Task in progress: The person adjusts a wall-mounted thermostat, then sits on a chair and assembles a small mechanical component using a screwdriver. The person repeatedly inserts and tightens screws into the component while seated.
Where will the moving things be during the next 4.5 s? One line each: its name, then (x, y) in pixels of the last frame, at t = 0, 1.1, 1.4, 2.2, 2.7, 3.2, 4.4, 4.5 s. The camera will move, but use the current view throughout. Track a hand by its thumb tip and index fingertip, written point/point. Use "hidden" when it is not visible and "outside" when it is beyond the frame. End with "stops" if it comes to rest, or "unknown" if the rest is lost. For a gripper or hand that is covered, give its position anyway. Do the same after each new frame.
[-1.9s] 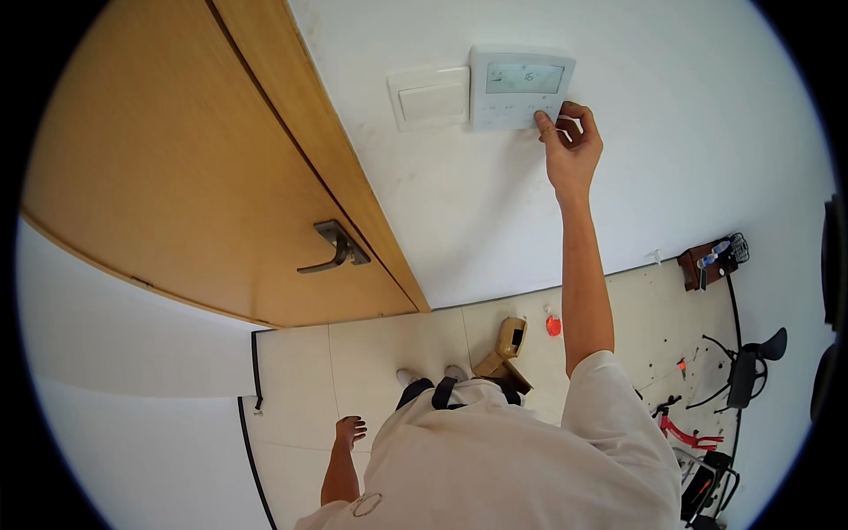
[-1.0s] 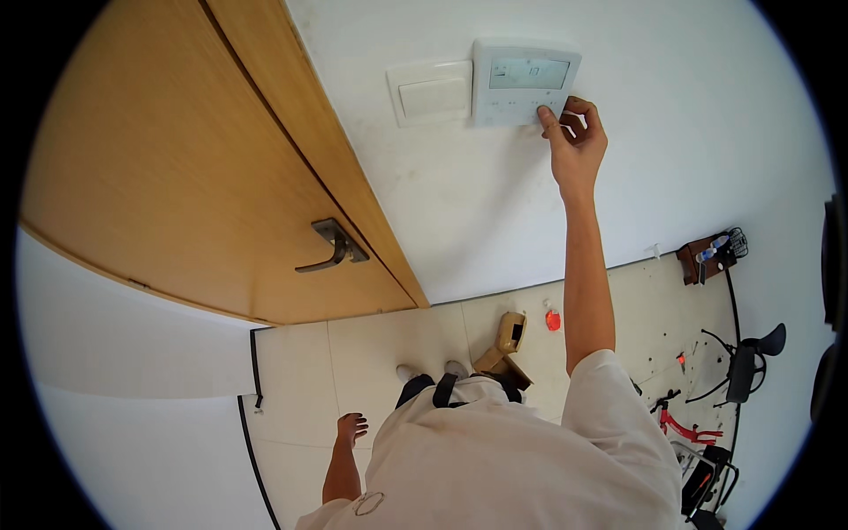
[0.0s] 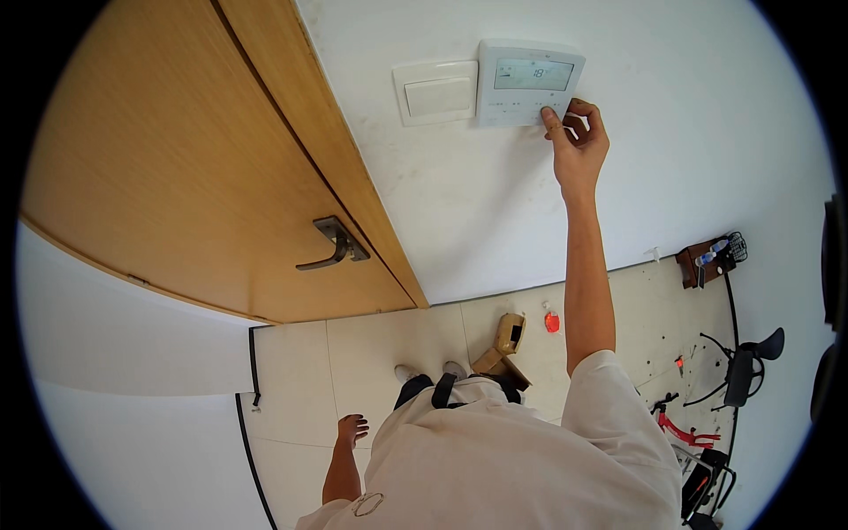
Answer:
left hand: (359, 416)/(362, 416) (361, 417)/(364, 417) (361, 416)/(364, 416) (339, 382)/(341, 382) (407, 327)/(403, 330) (476, 425)/(470, 424) (627, 277)/(622, 281) (630, 275)/(624, 279)
right hand: (545, 110)/(563, 109) (547, 112)/(562, 109) (551, 114)/(563, 110) (530, 347)/(533, 346) outside outside (710, 385)/(705, 385) (723, 375)/(718, 375)

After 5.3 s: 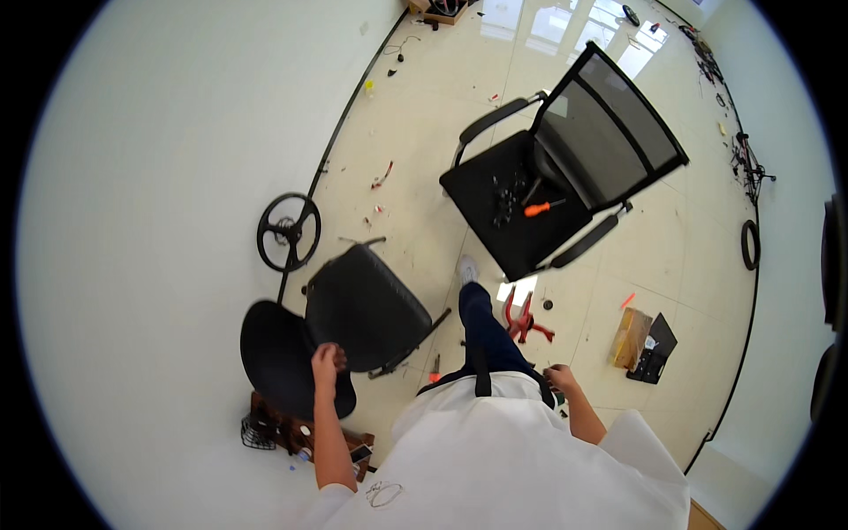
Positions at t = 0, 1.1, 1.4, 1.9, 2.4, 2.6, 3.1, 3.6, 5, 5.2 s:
small black bicycle brake caliper: (501, 219) (498, 220) (500, 221) (477, 227) (421, 224) (402, 212) (388, 208) (404, 213) (410, 229) (412, 230)
thin metal hex key: hidden (528, 237) (510, 237) (474, 238) (430, 238) (416, 226) (400, 220) (413, 228) (416, 249) (418, 252)
left hand: (334, 349)/(339, 349) (502, 216)/(495, 217) (507, 220)/(502, 211) (482, 225)/(485, 222) (429, 218)/(431, 218) (407, 197)/(411, 207) (392, 203)/(395, 206) (408, 209)/(410, 210) (417, 233)/(410, 228) (419, 234)/(411, 229)
right hand: (547, 372)/(546, 375) (538, 236)/(535, 240) (500, 245)/(498, 249) (495, 265)/(494, 270) (431, 238)/(433, 243) (417, 233)/(421, 237) (403, 225)/(406, 230) (415, 234)/(418, 239) (414, 251)/(421, 254) (416, 255)/(423, 257)

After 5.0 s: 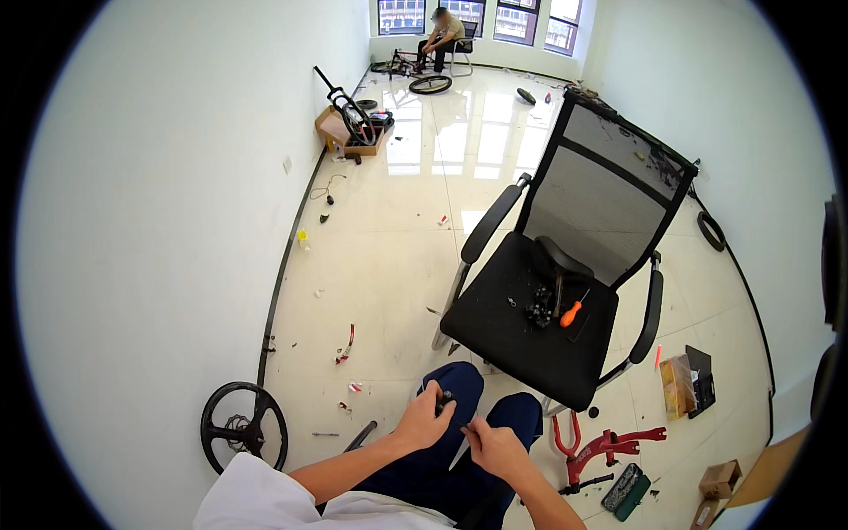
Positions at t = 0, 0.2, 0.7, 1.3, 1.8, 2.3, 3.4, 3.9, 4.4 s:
small black bicycle brake caliper: (444, 401) (445, 403) (446, 407) (465, 375) (485, 378) (485, 374) hidden (487, 415) (461, 424)
thin metal hex key: (465, 428) (465, 430) (476, 405) (491, 366) hidden hidden hidden hidden (487, 417)
left hand: (453, 404)/(438, 399) (454, 404)/(438, 401) (458, 411)/(441, 405) (474, 344)/(470, 349) (482, 351)/(498, 358) (490, 359)/(493, 354) (491, 400)/(492, 404) (500, 408)/(501, 405) (477, 398)/(480, 410)
right hand: (463, 432)/(476, 432) (465, 435)/(477, 434) (468, 436)/(478, 431) (531, 329)/(523, 355) (540, 326)/(528, 355) (545, 336)/(530, 361) (471, 400)/(470, 396) (539, 393)/(527, 404) (481, 420)/(499, 413)

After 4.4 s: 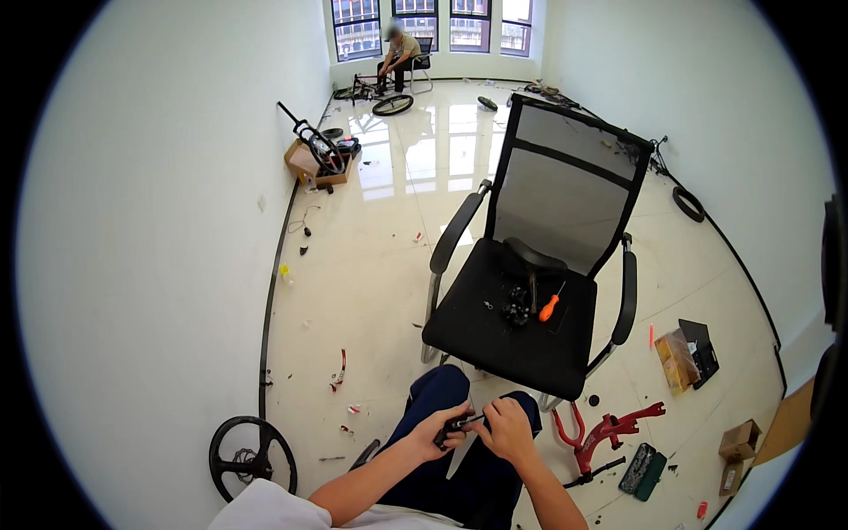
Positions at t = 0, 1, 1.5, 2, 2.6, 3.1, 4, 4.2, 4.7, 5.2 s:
small black bicycle brake caliper: (452, 429) (435, 478) (438, 465) (436, 480) (464, 417) (456, 415) (428, 496) (441, 492) (437, 504) (453, 504)
left hand: (463, 402)/(468, 413) (455, 452)/(444, 473) (460, 448)/(444, 461) (460, 466)/(452, 474) (467, 386)/(472, 407) (471, 394)/(473, 406) (433, 474)/(432, 490) (448, 466)/(449, 478) (450, 483)/(442, 498) (461, 482)/(459, 497)
right hand: (471, 423)/(487, 414) (435, 473)/(467, 466) (439, 471)/(462, 458) (429, 480)/(455, 478) (481, 421)/(462, 435) (485, 421)/(476, 442) (432, 507)/(429, 508) (447, 501)/(445, 502) (442, 509)/(455, 506) (449, 518)/(452, 508)

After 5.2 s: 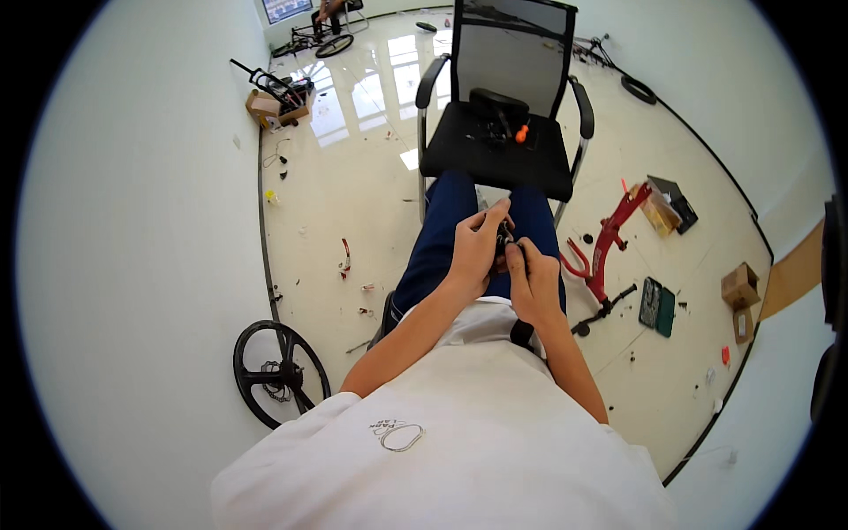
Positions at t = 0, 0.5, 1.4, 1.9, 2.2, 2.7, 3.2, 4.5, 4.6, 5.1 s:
small black bicycle brake caliper: (504, 238) (510, 285) (493, 258) (506, 252) (484, 261) (481, 244) (465, 240) (485, 245) (475, 248) (484, 246)
thin metal hex key: hidden hidden hidden hidden hidden (496, 253) (531, 253) (505, 256) stops
left hand: (503, 202)/(506, 229) (524, 251)/(515, 278) (503, 221)/(512, 249) (501, 234)/(511, 251) (483, 212)/(496, 229) (464, 198)/(492, 219) (444, 195)/(474, 211) (474, 208)/(497, 225) (485, 215)/(491, 219) (505, 232)/(500, 227)
right hand: (506, 250)/(504, 248) (502, 287)/(528, 271) (493, 300)/(499, 287) (478, 287)/(485, 289) (482, 270)/(482, 265) (499, 254)/(491, 264) (536, 255)/(528, 281) (511, 256)/(506, 278) (513, 250)/(510, 278) (509, 253)/(503, 276)

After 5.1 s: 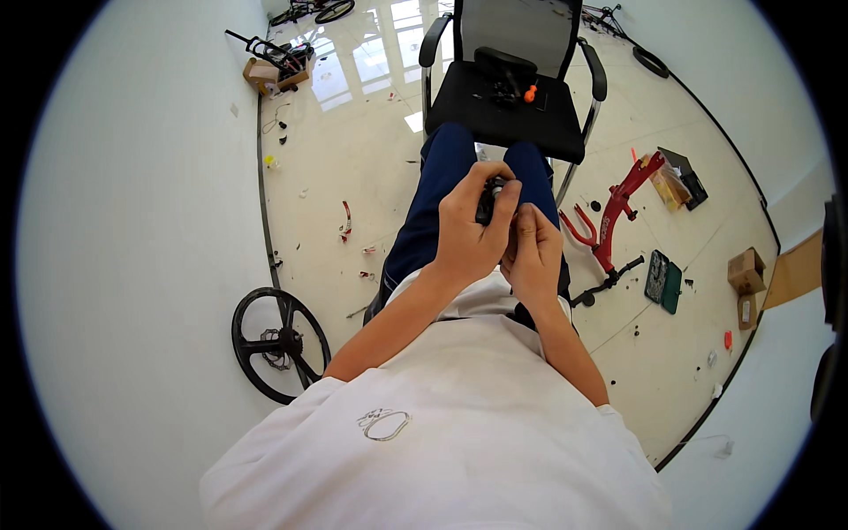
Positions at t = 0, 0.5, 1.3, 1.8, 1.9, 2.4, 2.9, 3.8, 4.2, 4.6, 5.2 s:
small black bicycle brake caliper: (490, 199) (483, 204) (496, 205) (476, 207) (481, 206) (483, 198) (480, 191) (474, 224) (474, 216) (479, 231) (486, 225)
thin metal hex key: (512, 207) (511, 206) (525, 197) (522, 225) (520, 225) (522, 214) (524, 204) (506, 223) (501, 218) (505, 217) (509, 217)
left hand: (513, 184)/(507, 178) (499, 185)/(493, 173) (487, 204)/(499, 157) (483, 190)/(483, 166) (491, 194)/(491, 168) (467, 155)/(471, 147) (478, 162)/(455, 154) (497, 226)/(484, 197) (488, 210)/(486, 198) (480, 212)/(486, 208) (495, 185)/(505, 187)
right hand: (517, 207)/(511, 232) (523, 201)/(522, 237) (542, 189)/(554, 222) (536, 222)/(539, 256) (533, 224)/(538, 259) (508, 230)/(514, 252) (533, 201)/(536, 238) (516, 217)/(508, 246) (504, 215)/(500, 227) (504, 221)/(505, 240) (515, 214)/(519, 227)

